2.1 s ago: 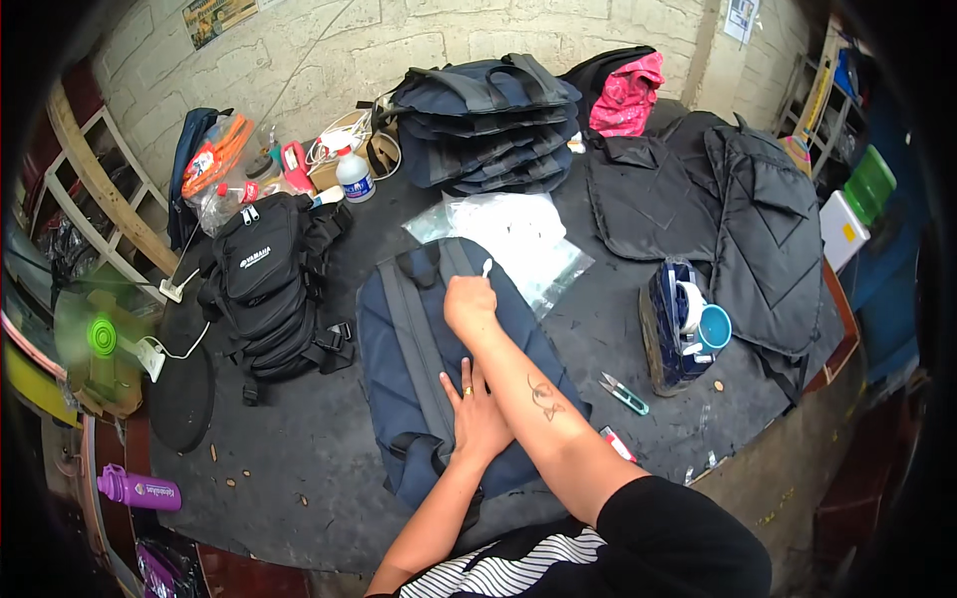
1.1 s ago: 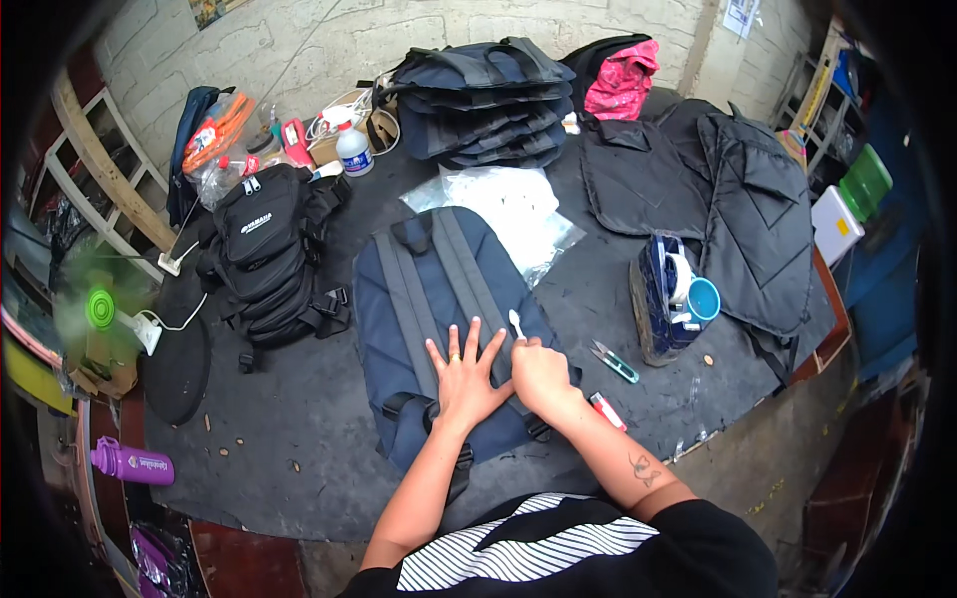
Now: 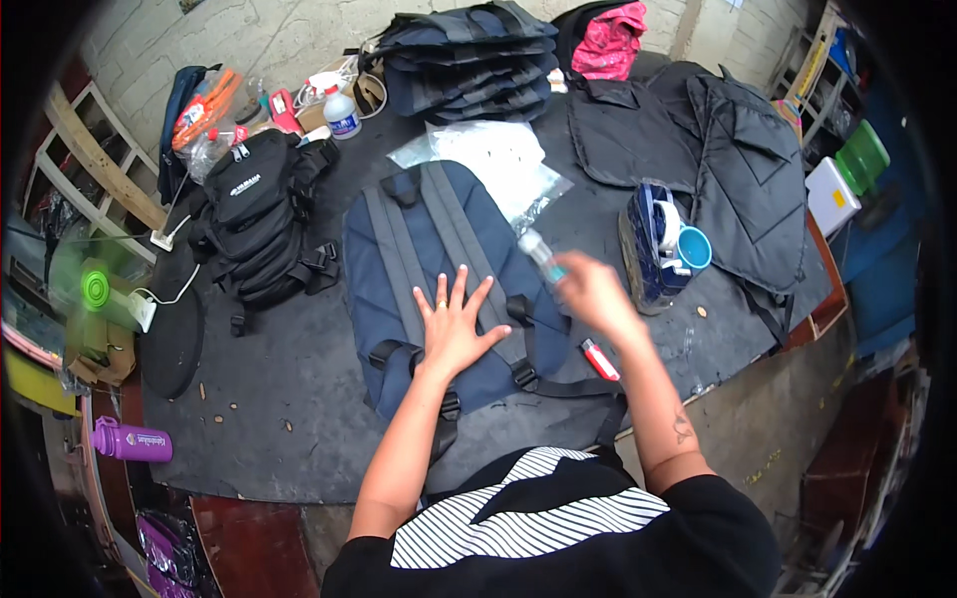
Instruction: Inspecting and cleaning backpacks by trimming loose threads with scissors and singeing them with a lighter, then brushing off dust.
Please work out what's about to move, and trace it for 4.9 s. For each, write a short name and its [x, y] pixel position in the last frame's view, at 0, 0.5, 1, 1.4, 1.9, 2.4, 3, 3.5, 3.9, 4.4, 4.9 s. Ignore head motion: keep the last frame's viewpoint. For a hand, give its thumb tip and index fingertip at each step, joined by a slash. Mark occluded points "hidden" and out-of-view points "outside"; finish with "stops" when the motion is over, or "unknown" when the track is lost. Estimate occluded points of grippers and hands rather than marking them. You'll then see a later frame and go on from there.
white and teal toothbrush: [547, 263] [581, 350] [627, 290] [631, 307] stops
red lighter: [600, 359] [600, 359] [612, 321] [602, 324] [589, 330] [587, 323] [488, 358] [401, 385] [403, 386] [401, 387] [534, 275]
left hand: [507, 333]/[489, 281] [501, 340]/[485, 283] [500, 343]/[488, 294] [539, 295]/[537, 300] [559, 277]/[570, 283] [553, 262]/[586, 284] [400, 272]/[457, 261] [339, 366]/[385, 344] [351, 370]/[396, 347] [350, 370]/[395, 350] [339, 347]/[362, 333]
right hand: [570, 284]/[561, 260] [609, 362]/[596, 346] [629, 323]/[642, 297] [593, 334]/[603, 316] [573, 326]/[591, 318] [578, 321]/[593, 312] [519, 346]/[531, 332] [405, 391]/[404, 369] [409, 394]/[407, 372] [408, 393]/[405, 372] [517, 287]/[534, 268]

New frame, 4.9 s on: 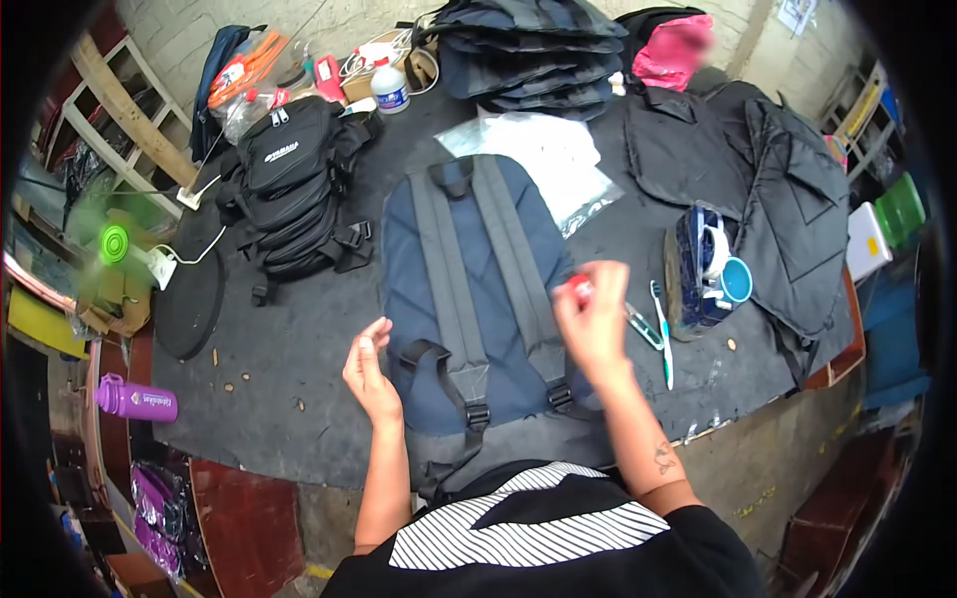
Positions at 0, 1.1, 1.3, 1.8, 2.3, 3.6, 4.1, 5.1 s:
white and teal toothbrush: [662, 332] [662, 332] [662, 332] [671, 295] [546, 200] [448, 84] [562, 197] [515, 212]
red lighter: [580, 287] [646, 302] stops
white spray bottle: [389, 87] [389, 87] [389, 87] [403, 98] [406, 121] [418, 131] [408, 110] [408, 110]
left hand: [368, 335]/[393, 322] [414, 79]/[407, 49] [396, 74]/[396, 46] [398, 75]/[379, 70] [417, 107]/[405, 97] [420, 101]/[411, 85] [504, 228]/[473, 172] [498, 244]/[473, 181]
right hand: [560, 297]/[582, 280] [663, 345]/[668, 320] [668, 345]/[669, 319] [663, 312]/[672, 290] [568, 203]/[553, 183] [464, 94]/[453, 82] [565, 196]/[551, 177] [530, 216]/[520, 202]

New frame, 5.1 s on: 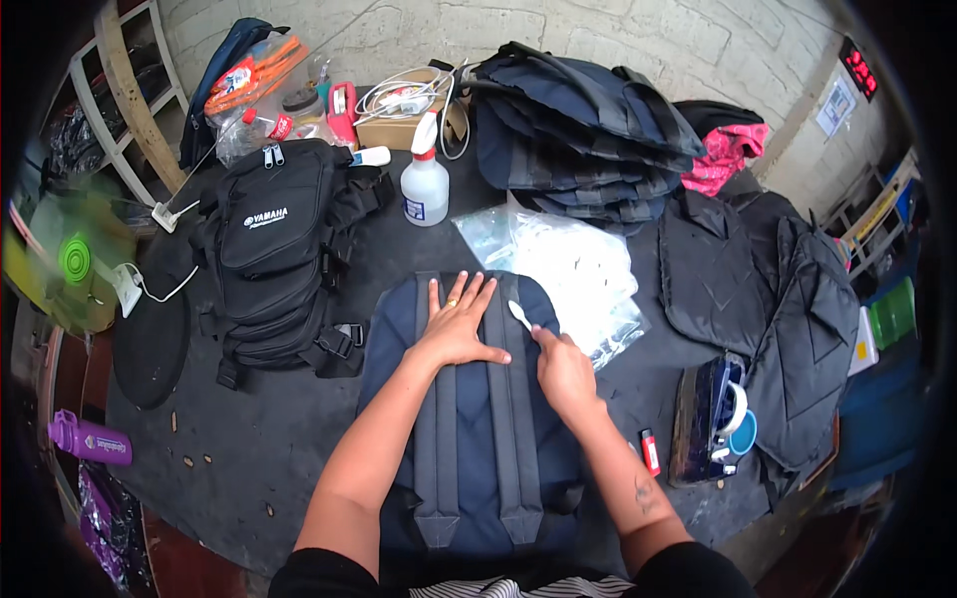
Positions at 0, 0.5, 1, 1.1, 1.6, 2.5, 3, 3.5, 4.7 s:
white and teal toothbrush: [531, 326] [529, 302] [539, 310] [536, 318] [540, 306] [522, 356] [483, 422] [486, 525] [409, 334]
right hand: [549, 340]/[541, 320] [545, 327]/[533, 311] [553, 328]/[545, 313] [553, 335]/[545, 320] [554, 327]/[545, 312] [547, 355]/[534, 338] [514, 458]/[502, 428] [529, 541]/[508, 518] [433, 355]/[430, 342]

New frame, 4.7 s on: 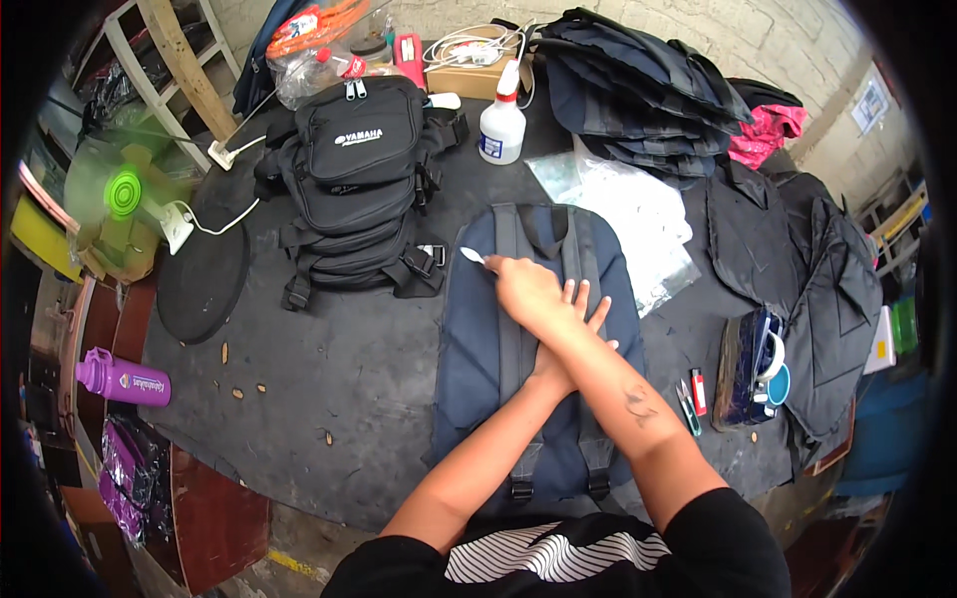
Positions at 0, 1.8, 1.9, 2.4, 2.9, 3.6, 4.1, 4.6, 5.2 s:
navy backpack with gray straps: [531, 351] [531, 351] [531, 351] [531, 351] [531, 351] [553, 368] [602, 389] [560, 371] [619, 383]
white and teal toothbrush: [483, 260] [705, 386] stops
teal thread snips: [688, 408] [688, 408] [688, 408] [688, 408] [688, 408] [672, 455] [695, 445] [706, 445] [706, 445]
left hand: [607, 344]/[599, 298] [453, 298]/[426, 281] [452, 302]/[419, 282] [604, 392]/[612, 378] [646, 436]/[659, 424] [645, 435]/[644, 431] [614, 389]/[610, 379] [496, 329]/[481, 314] [511, 402]/[523, 383]
right hand: [500, 286]/[494, 276] [674, 388]/[675, 380] [678, 397]/[677, 390] [663, 431]/[663, 431] [681, 431]/[684, 426] [668, 463]/[683, 451] [685, 452]/[703, 444] [636, 379]/[655, 347] [671, 251]/[638, 149]

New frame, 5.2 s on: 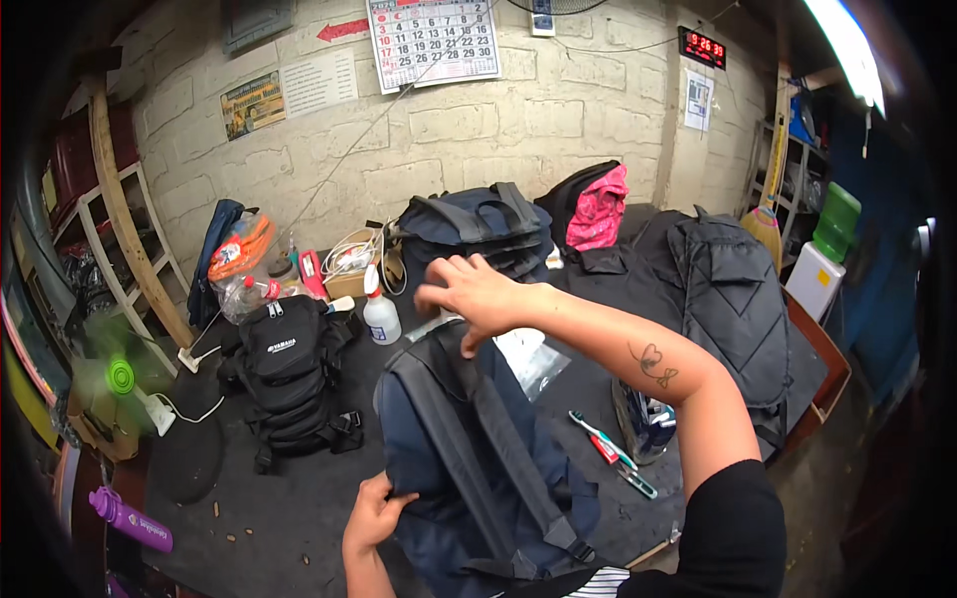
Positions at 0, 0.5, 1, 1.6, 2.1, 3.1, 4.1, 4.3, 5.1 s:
navy backpack with gray straps: [476, 456] [413, 155] [464, 217] [473, 207] stops
black quilted backpack: [736, 314] [736, 314] [736, 314] [736, 314] [730, 320] [742, 286] [478, 481] [476, 483] [485, 489]
left hand: [411, 493]/[413, 478] [329, 493]/[329, 492] [395, 507]/[383, 499] [385, 509]/[377, 501] [384, 505]/[378, 497] [433, 454]/[432, 445] [396, 475]/[373, 455] [386, 463]/[358, 453] [421, 444]/[413, 422]
right hand: [473, 357]/[422, 307] [519, 119]/[521, 123] [500, 214]/[506, 207] [533, 266]/[545, 264] [760, 367]/[774, 369] [744, 218]/[748, 202] [524, 353]/[521, 352] [497, 390]/[496, 391] [438, 401]/[445, 382]

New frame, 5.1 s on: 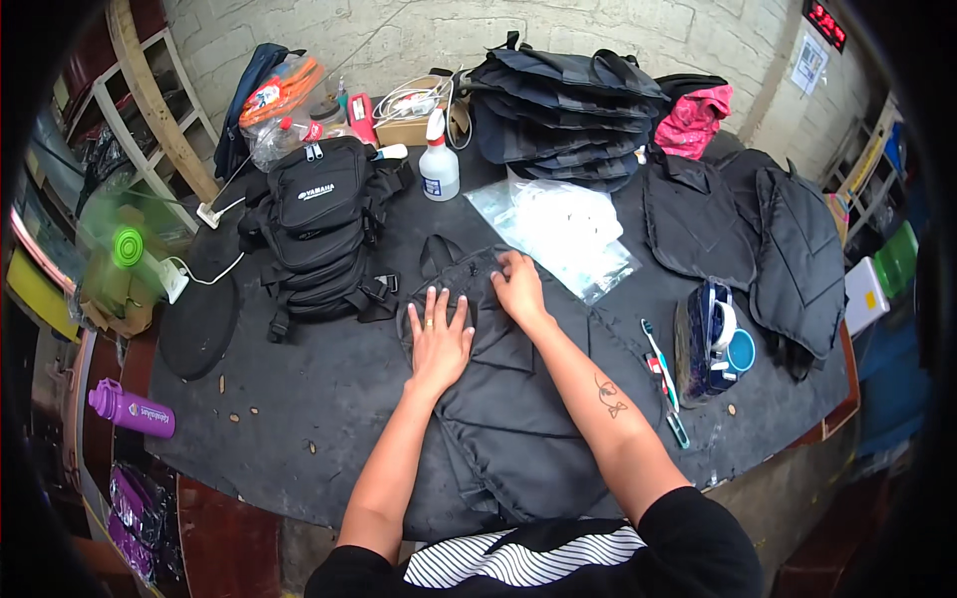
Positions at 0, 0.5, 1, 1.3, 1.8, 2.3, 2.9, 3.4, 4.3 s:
teal thread snips: [676, 426] [676, 426] [676, 426] [676, 426] [683, 405] [703, 425] [528, 279] [468, 285] [516, 262]
black quilted backpack: [523, 389] [529, 383] [546, 381] [543, 374] [555, 381] [558, 390] [529, 384] [546, 382] [544, 370]
left hand: [466, 324]/[462, 297] [477, 274]/[481, 269] [483, 318]/[478, 324] [464, 248]/[465, 220] [470, 266]/[472, 252] [456, 269]/[450, 271] [443, 264]/[441, 278] [441, 265]/[438, 276] [491, 243]/[490, 246]
right hand: [493, 276]/[505, 256] [509, 264]/[515, 262] [567, 244]/[559, 246] [562, 328]/[561, 311] [681, 429]/[680, 416] [709, 431]/[712, 425] [538, 289]/[548, 275] [474, 284]/[484, 279] [520, 273]/[528, 264]

